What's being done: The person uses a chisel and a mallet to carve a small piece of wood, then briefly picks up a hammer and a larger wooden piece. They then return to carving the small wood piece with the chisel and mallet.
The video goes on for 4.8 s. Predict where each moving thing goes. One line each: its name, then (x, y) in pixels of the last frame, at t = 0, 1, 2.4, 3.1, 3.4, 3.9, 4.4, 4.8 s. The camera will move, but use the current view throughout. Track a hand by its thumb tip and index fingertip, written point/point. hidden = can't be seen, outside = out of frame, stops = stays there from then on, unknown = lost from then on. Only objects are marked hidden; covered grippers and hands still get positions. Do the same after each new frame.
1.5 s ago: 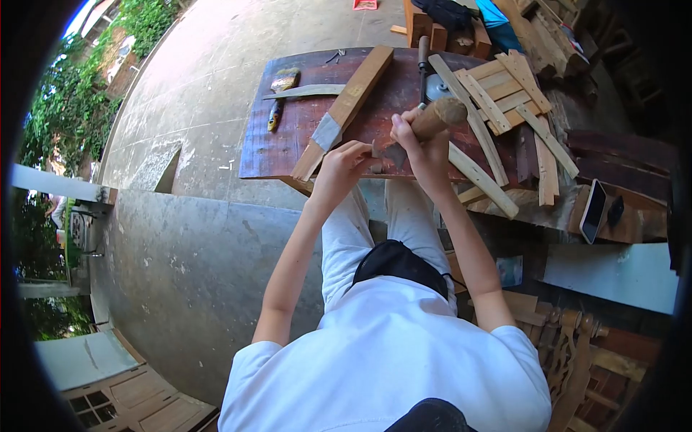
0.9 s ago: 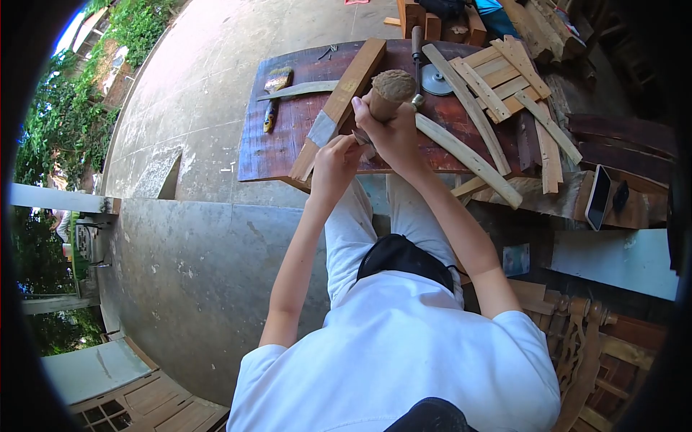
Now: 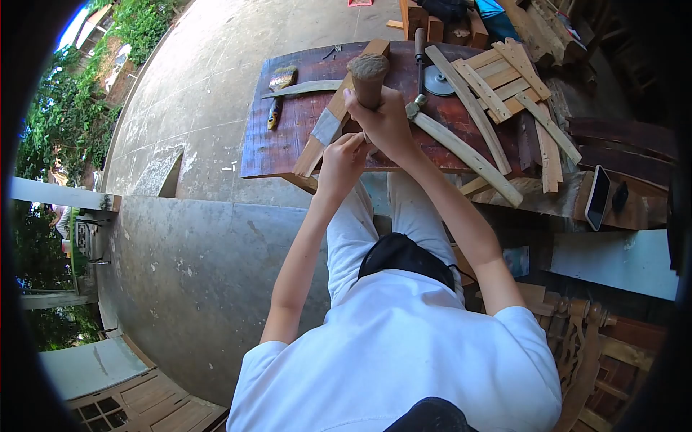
wooden-handled chisel: (369, 91) (367, 97) (408, 90) (373, 110) (370, 99) (377, 100) (414, 114) (405, 199)
small thin wood piece: (362, 141) (359, 141) (364, 145) (357, 146) (358, 142) (360, 137) (360, 146) (363, 167)
left hand: (365, 147)/(369, 137) (365, 146)/(370, 136) (363, 149)/(363, 144) (365, 147)/(365, 141) (366, 143)/(368, 135) (364, 142)/(368, 135) (363, 153)/(362, 147) (367, 173)/(360, 167)
right hand: (343, 93)/(359, 111) (343, 101)/(358, 116) (371, 91)/(388, 109) (342, 110)/(354, 117) (341, 98)/(355, 110) (353, 94)/(362, 109) (375, 104)/(386, 120) (381, 191)/(394, 195)

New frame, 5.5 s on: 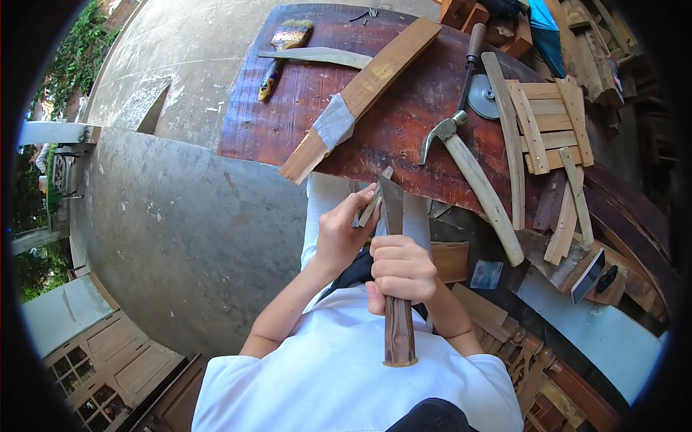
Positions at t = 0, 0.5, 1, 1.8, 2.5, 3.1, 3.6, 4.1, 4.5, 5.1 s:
wooden-handled chisel: (396, 274) (393, 275) (390, 273) (393, 265) (383, 276) (393, 281) (392, 286) (387, 281) (384, 275) (383, 266)
small thin wood piece: (373, 199) (372, 205) (371, 210) (373, 210) (375, 213) (378, 212) (377, 210) (375, 211) stops
left hand: (377, 209)/(369, 197) (376, 215)/(370, 199) (376, 216)/(370, 203) (375, 222)/(369, 207) (372, 232)/(376, 212) (375, 227)/(378, 209) (376, 224)/(378, 207) (372, 227)/(377, 207) (371, 229)/(375, 209) (368, 230)/(373, 200)
right hand: (372, 269)/(389, 277) (365, 272)/(384, 280) (365, 271)/(384, 279) (366, 257)/(385, 263) (358, 276)/(378, 281) (370, 278)/(388, 287) (365, 286)/(385, 292) (357, 278)/(377, 280) (358, 271)/(377, 275) (359, 264)/(374, 268)

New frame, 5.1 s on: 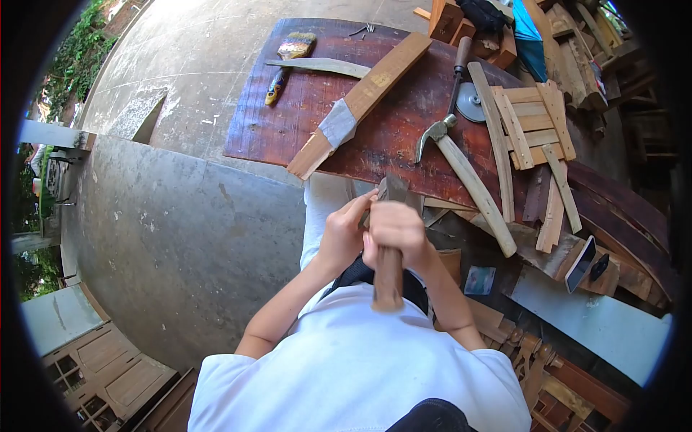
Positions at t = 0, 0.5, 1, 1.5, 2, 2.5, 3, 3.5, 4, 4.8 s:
wooden-handled chisel: (389, 246) (385, 247) (412, 279) (393, 272) (388, 271) (389, 265) (389, 260) (438, 269) (459, 300) (435, 255)
small thin wood piece: (373, 203) (371, 204) (370, 198) (372, 203) (369, 204) (372, 193) (373, 184) (366, 188) (345, 206) (352, 229)
left hand: (371, 221)/(376, 191) (374, 218)/(370, 201) (375, 207)/(365, 198) (380, 211)/(372, 197) (375, 213)/(373, 191) (372, 214)/(374, 191) (369, 208)/(372, 192) (366, 200)/(366, 183) (325, 183)/(348, 190) (342, 225)/(351, 209)
right hand: (366, 245)/(382, 247) (365, 245)/(383, 249) (384, 273)/(399, 279) (371, 271)/(388, 276) (360, 268)/(381, 274) (363, 259)/(383, 265) (362, 251)/(381, 256) (413, 253)/(427, 264) (429, 291)/(444, 297) (402, 252)/(408, 240)

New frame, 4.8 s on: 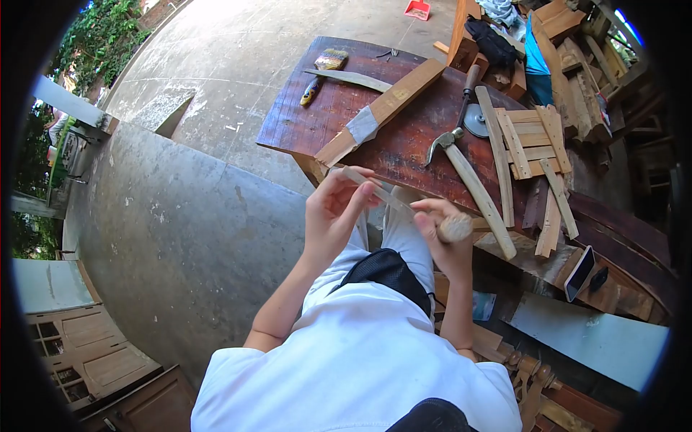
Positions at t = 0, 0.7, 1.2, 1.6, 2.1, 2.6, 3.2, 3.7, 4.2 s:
wooden-handled chisel: (441, 224) (462, 118) (427, 88) (413, 83) (398, 89) (406, 90) (399, 92) stops
small thin wood piece: (373, 189) (396, 152) stops
left hand: (366, 182)/(373, 174) (403, 145)/(403, 139) (392, 152)/(395, 148) (389, 154)/(392, 150) (388, 159)/(393, 153) stops
right hand: (413, 219)/(418, 211) (436, 91)/(440, 106) (401, 67)/(411, 61) (384, 64)/(396, 63) (371, 74)/(382, 72) (375, 77)/(384, 73) (366, 82)/(375, 76) (369, 80)/(377, 81) (377, 84)/(383, 78)

